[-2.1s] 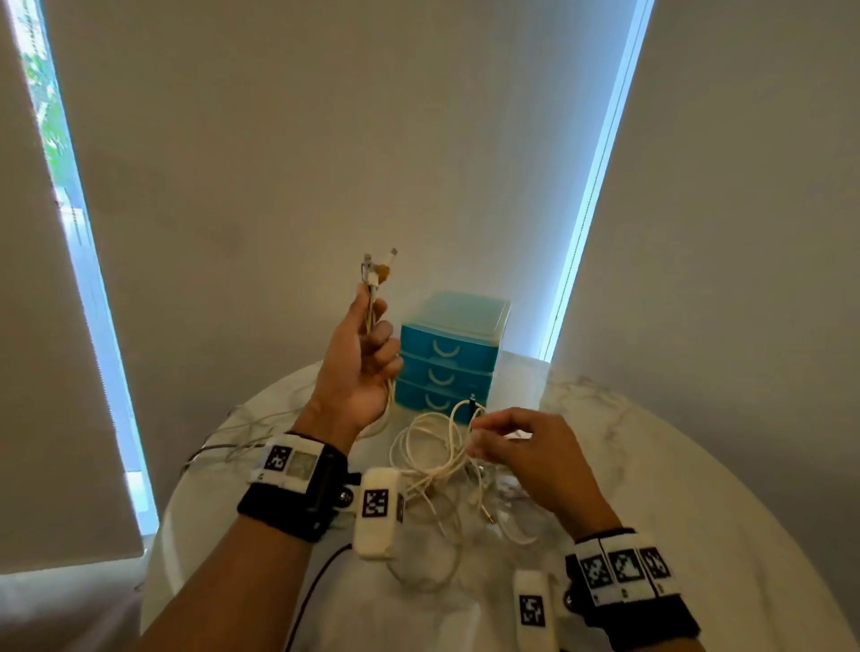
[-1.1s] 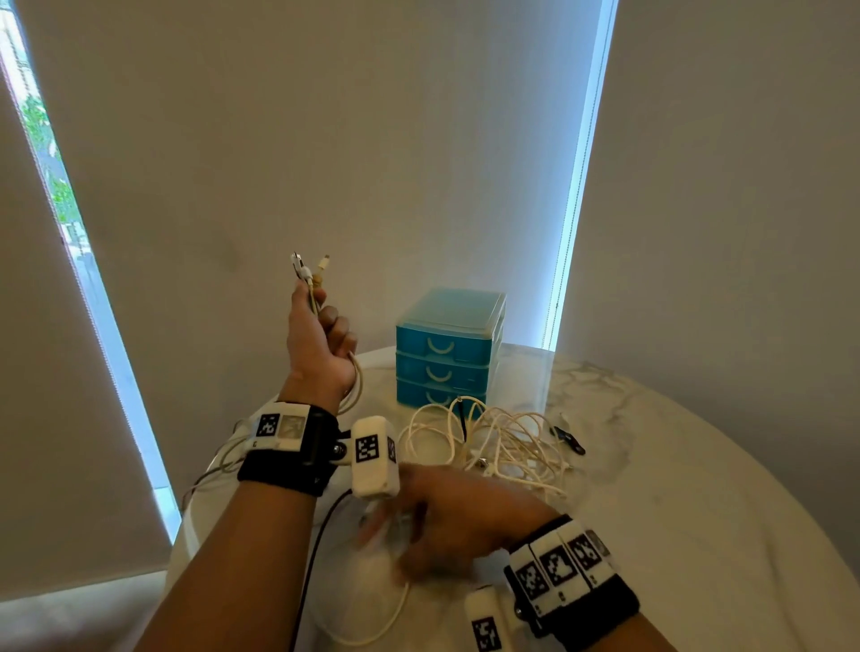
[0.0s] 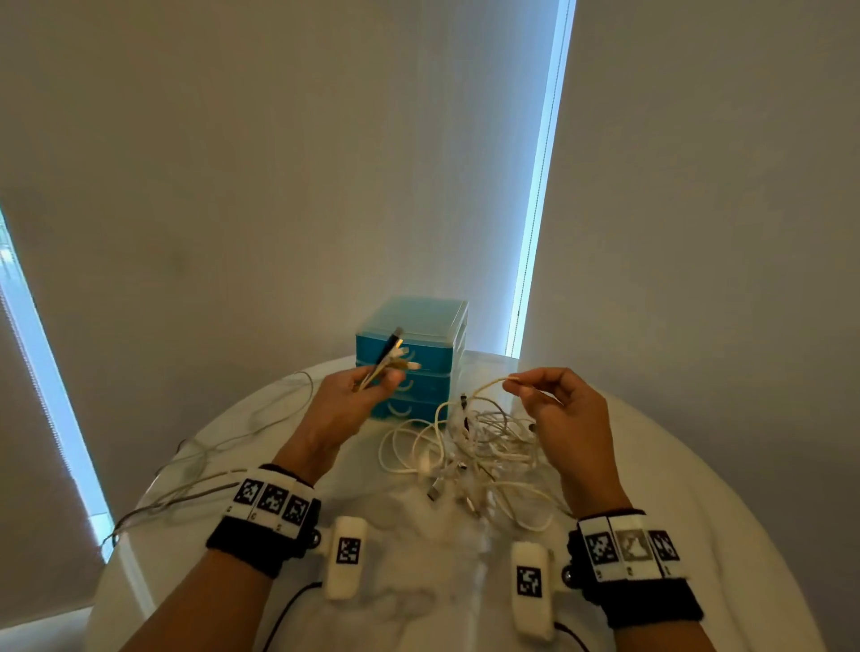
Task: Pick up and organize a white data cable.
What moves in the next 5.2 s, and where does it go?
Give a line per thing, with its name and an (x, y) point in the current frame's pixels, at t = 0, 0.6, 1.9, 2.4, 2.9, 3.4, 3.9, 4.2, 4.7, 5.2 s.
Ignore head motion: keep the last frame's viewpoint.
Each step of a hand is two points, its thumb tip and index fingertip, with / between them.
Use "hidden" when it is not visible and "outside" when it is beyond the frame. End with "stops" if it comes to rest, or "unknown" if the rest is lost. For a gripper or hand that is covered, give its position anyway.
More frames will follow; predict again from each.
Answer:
bundle of data cables: (386, 360) (430, 391) (357, 352) (432, 389) (428, 393) (419, 391) (400, 360) (447, 374) (471, 387) (543, 402)
white data cable: (492, 386) (503, 346) (474, 380) (480, 383) (486, 390) (519, 410) (451, 384) (461, 442) (454, 453) (532, 440)
left hand: (396, 369)/(399, 377) (450, 403)/(450, 408) (379, 369)/(376, 361) (441, 381)/(456, 382) (441, 388)/(450, 442) (431, 386)/(418, 432) (385, 347)/(410, 381) (433, 374)/(443, 398) (450, 378)/(467, 408) (484, 483)/(463, 492)
right hand: (524, 389)/(523, 380) (541, 366)/(527, 340) (549, 382)/(515, 372) (496, 372)/(468, 354) (526, 373)/(488, 385) (603, 382)/(592, 381) (455, 394)/(450, 377) (448, 402)/(450, 390) (449, 372)/(433, 388) (587, 356)/(532, 355)

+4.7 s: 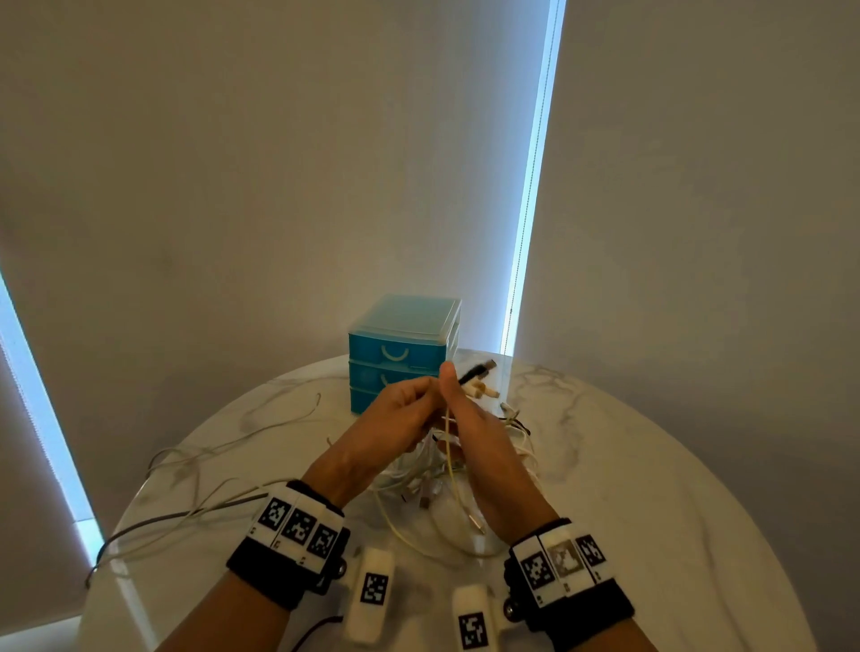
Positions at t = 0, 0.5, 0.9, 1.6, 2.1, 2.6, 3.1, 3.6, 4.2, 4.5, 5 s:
bundle of data cables: (465, 384) (537, 399) (553, 407) (443, 413) (441, 309) (433, 174) (409, 180) (408, 340) (444, 347) (402, 353) (462, 351)
white data cable: (449, 450) (526, 436) (532, 448) hidden hidden hidden hidden hidden hidden hidden hidden
left hand: (444, 376)/(461, 406) (479, 480)/(458, 489) (489, 542)/(494, 533) (350, 353)/(342, 361) (413, 277)/(411, 264) (455, 281)/(450, 281) (407, 265)/(324, 201) (254, 389)/(206, 350) (319, 397)/(271, 420) (211, 277)/(177, 258) (436, 326)/(460, 375)
right hand: (443, 370)/(427, 386) (580, 352)/(525, 352) (618, 348)/(567, 349) (595, 334)/(560, 357) (428, 366)/(425, 387) (473, 157)/(451, 170) (435, 208)/(436, 183) (479, 204)/(437, 271) (567, 225)/(542, 275) (480, 267)/(437, 321) (435, 308)/(407, 332)

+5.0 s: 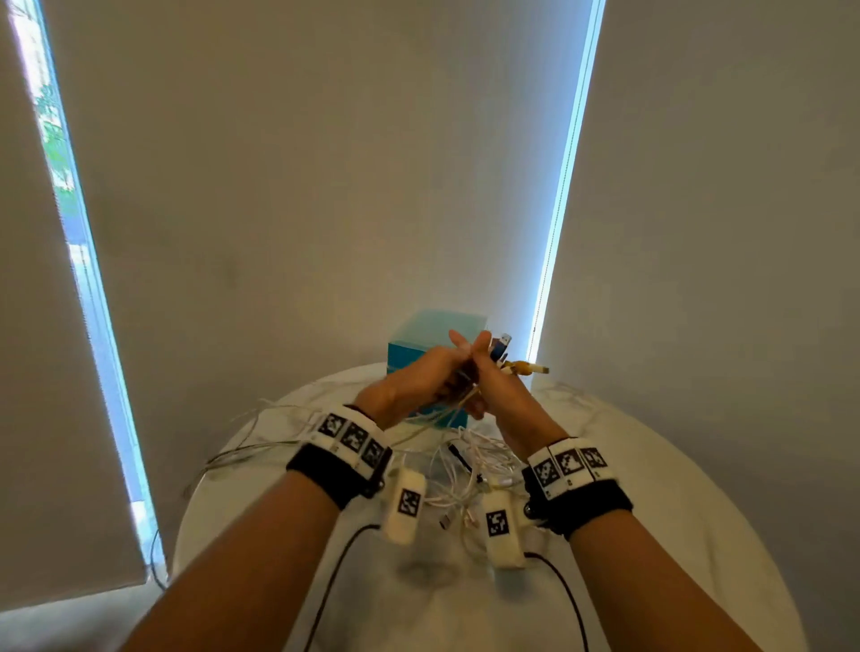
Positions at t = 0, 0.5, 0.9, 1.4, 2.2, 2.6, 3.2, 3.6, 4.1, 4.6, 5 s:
bundle of data cables: (494, 363) (508, 395) (526, 433) (523, 435) (518, 414) (444, 361) (432, 386) (439, 399) (437, 415) (439, 406) (448, 401)
thin off-white data cable: hidden hidden hidden hidden hidden (504, 474) (480, 460) (499, 393) (506, 406) (481, 415) (487, 425)
left hand: (472, 340)/(491, 384) (496, 390)/(500, 421) (523, 419)/(514, 466) (527, 415)/(506, 456) (526, 375)/(512, 430) (436, 322)/(446, 380) (470, 397)/(440, 407) (469, 410)/(467, 418) (451, 439)/(434, 447) (458, 425)/(448, 440) (484, 399)/(459, 437)
right hand: (473, 325)/(446, 344) (546, 369)/(521, 355) (553, 376)/(505, 392) (550, 379)/(511, 378) (563, 376)/(516, 375) (522, 380)/(494, 386) (488, 477)/(483, 480) (528, 397)/(517, 395) (539, 402)/(536, 393) (473, 445)/(505, 375) (473, 425)/(495, 411)

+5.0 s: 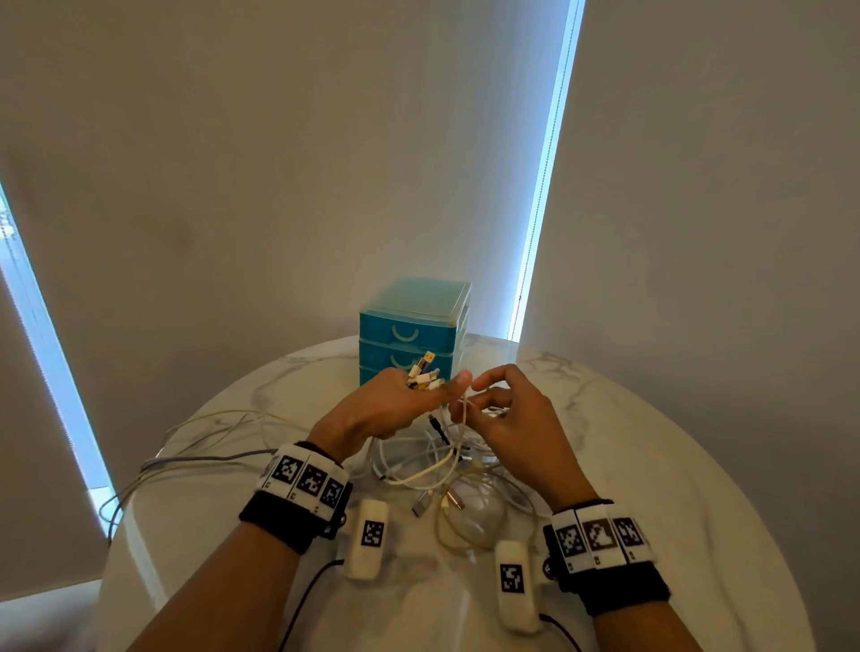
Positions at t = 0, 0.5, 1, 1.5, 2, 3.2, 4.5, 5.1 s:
bundle of data cables: (423, 375) (394, 369) (430, 380) (435, 381) (380, 355) (341, 315) (409, 333) (308, 320)
thin off-white data cable: (466, 401) (507, 361) (489, 372) (520, 373) (498, 382) (473, 344) (447, 386) (402, 370)
left hand: (463, 372)/(436, 414) (406, 402)/(405, 388) (468, 390)/(470, 392) (464, 400)/(460, 413) (411, 360)/(401, 380) (370, 316)/(389, 328) (432, 323)/(432, 363) (314, 304)/(331, 320)
right hand: (451, 401)/(476, 385) (546, 357)/(508, 375) (525, 346)/(482, 362) (502, 362)/(508, 327) (540, 367)/(549, 381) (553, 384)/(548, 363) (473, 371)/(463, 381) (468, 378)/(454, 400)

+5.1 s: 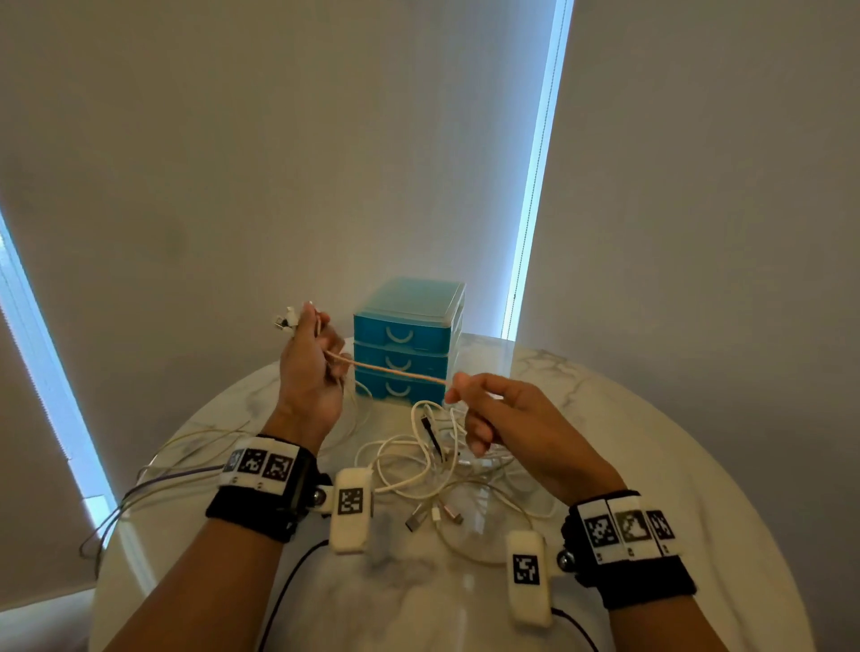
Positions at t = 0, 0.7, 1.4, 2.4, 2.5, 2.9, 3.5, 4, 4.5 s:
bundle of data cables: (301, 324) (420, 361) (417, 364) (313, 311) (341, 315) (408, 350) (429, 365) (347, 320) (333, 313)
thin off-white data cable: (396, 372) (470, 365) (503, 301) (316, 221) (356, 231) (460, 253) (509, 323) (454, 295) (441, 289)
left hand: (306, 307)/(324, 323) (453, 361)/(455, 379) (460, 381)/(451, 386) (354, 291)/(353, 302) (382, 300)/(381, 310) (451, 355)/(452, 358) (471, 383)/(470, 369) (388, 304)/(385, 306) (381, 297)/(376, 308)
right hand: (462, 379)/(449, 402) (486, 372)/(491, 347) (520, 334)/(519, 329) (498, 403)/(509, 387) (468, 386)/(477, 371) (499, 349)/(486, 354) (559, 325)/(529, 316) (465, 402)/(465, 410) (447, 375)/(439, 376)

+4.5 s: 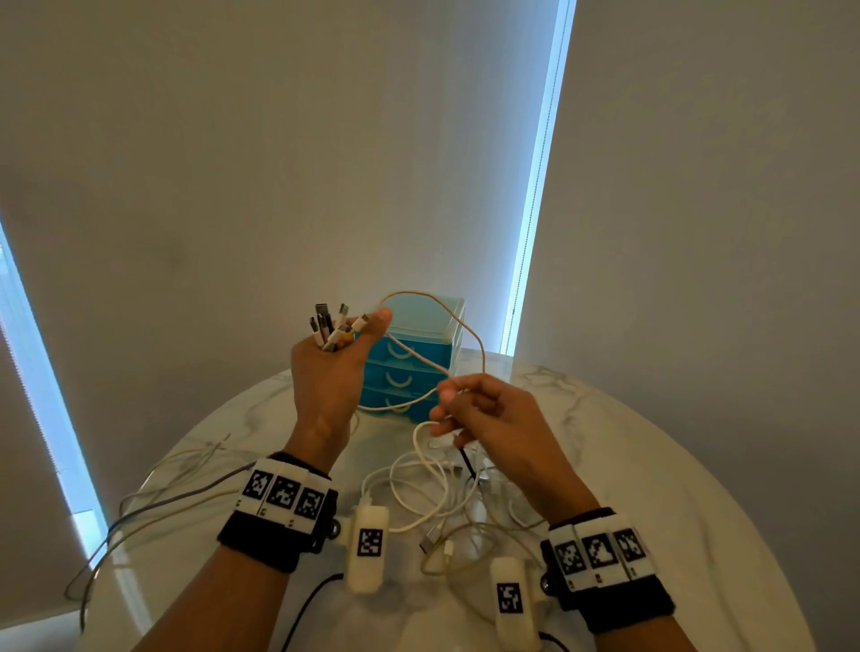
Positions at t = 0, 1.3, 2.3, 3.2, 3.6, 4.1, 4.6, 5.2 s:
bundle of data cables: (336, 329) (333, 339) (368, 346) (415, 394) (395, 382) (353, 368) (364, 366) (418, 438)
thin off-white data cable: (443, 307) (438, 345) (238, 415) (269, 432) (263, 424) (238, 433) (245, 428) (264, 442)
white USB cable: (419, 487) (419, 487) (419, 487) (419, 487) (419, 487) (393, 490) (450, 403) (469, 410)
left hand: (384, 314)/(379, 325) (365, 335)/(362, 358) (401, 350)/(381, 357) (441, 406)/(438, 387) (426, 381)/(408, 400) (377, 359)/(371, 385) (404, 350)/(394, 370) (452, 480)/(440, 472)
right hand: (450, 393)/(442, 393) (482, 378)/(476, 383) (428, 366)/(418, 355) (431, 396)/(435, 370) (446, 383)/(441, 374) (386, 442)/(379, 439) (496, 367)/(496, 359) (516, 373)/(517, 366)

